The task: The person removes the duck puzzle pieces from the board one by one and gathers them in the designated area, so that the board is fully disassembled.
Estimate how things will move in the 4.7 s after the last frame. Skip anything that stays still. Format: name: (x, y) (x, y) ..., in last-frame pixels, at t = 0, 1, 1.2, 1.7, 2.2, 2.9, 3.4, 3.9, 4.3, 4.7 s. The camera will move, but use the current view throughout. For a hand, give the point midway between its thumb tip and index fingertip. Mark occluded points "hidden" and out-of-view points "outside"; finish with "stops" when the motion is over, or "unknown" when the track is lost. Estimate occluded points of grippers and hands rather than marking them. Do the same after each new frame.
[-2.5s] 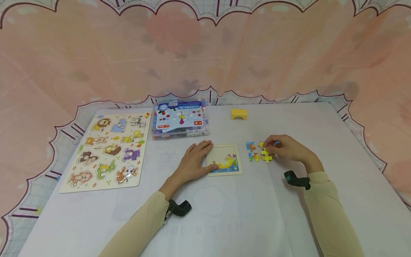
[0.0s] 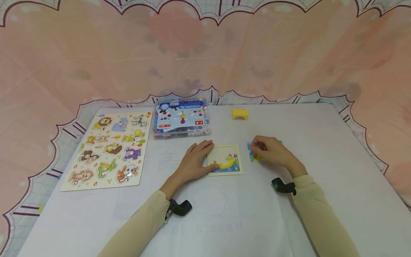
yellow and pink puzzle piece: (232, 158) (232, 158) (232, 158) (232, 159) (232, 158) (234, 158) (241, 156) (247, 155) (256, 154) (264, 155)
right hand: (247, 150) (227, 158) (226, 159) (226, 160) (227, 158) (230, 157) (237, 153) (242, 151) (251, 150) (258, 150)

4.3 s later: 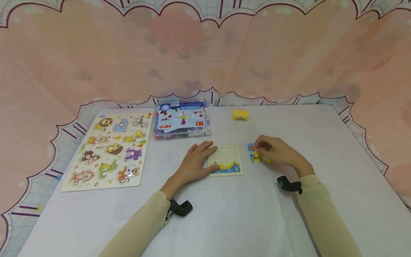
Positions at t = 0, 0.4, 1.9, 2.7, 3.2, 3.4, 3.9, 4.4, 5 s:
yellow and pink puzzle piece: (257, 154) (265, 155) (281, 157) stops
right hand: (251, 150) (258, 150) (274, 154) (227, 155) (214, 160) stops

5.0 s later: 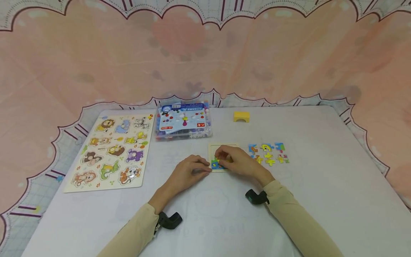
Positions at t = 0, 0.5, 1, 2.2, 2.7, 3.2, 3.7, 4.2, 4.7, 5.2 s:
blue and green corner puzzle piece: (216, 164) (217, 163) (223, 159) (246, 159) (255, 165) (256, 169) stops
right hand: (213, 160) (214, 157) (219, 153) (243, 154) (251, 161) (252, 165) (258, 161) (268, 156) (240, 160) (225, 163)

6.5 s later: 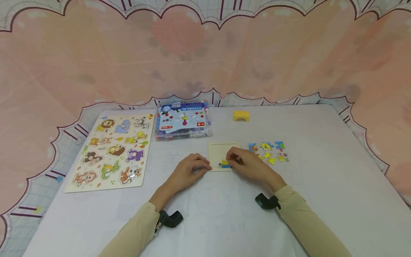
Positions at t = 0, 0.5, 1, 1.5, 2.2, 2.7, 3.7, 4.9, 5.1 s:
yellow and blue edge puzzle piece: (225, 164) (231, 162) (238, 162) (250, 163) (261, 163) (267, 164) (271, 168) hidden hidden
right hand: (224, 161) (228, 158) (237, 158) (245, 160) (257, 161) (263, 162) (266, 165) (236, 158) (233, 158)

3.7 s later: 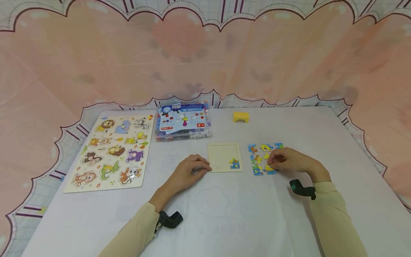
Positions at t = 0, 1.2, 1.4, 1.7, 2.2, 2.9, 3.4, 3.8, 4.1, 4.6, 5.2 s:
blue and yellow corner puzzle piece: (235, 164) (235, 164) (235, 164) (235, 164) (234, 164) (235, 164) (241, 163) (250, 158) (255, 157) (264, 159) (276, 163)
right hand: (266, 166) (236, 159) (233, 159) (230, 161) (229, 163) (231, 160) (237, 158) (246, 154) (251, 152) (259, 153) (269, 157)

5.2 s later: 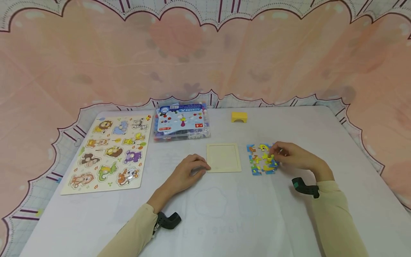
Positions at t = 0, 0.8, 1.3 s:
blue and yellow corner puzzle piece: (274, 163) (281, 168) (283, 168)
right hand: (267, 156) (275, 161) (277, 162)

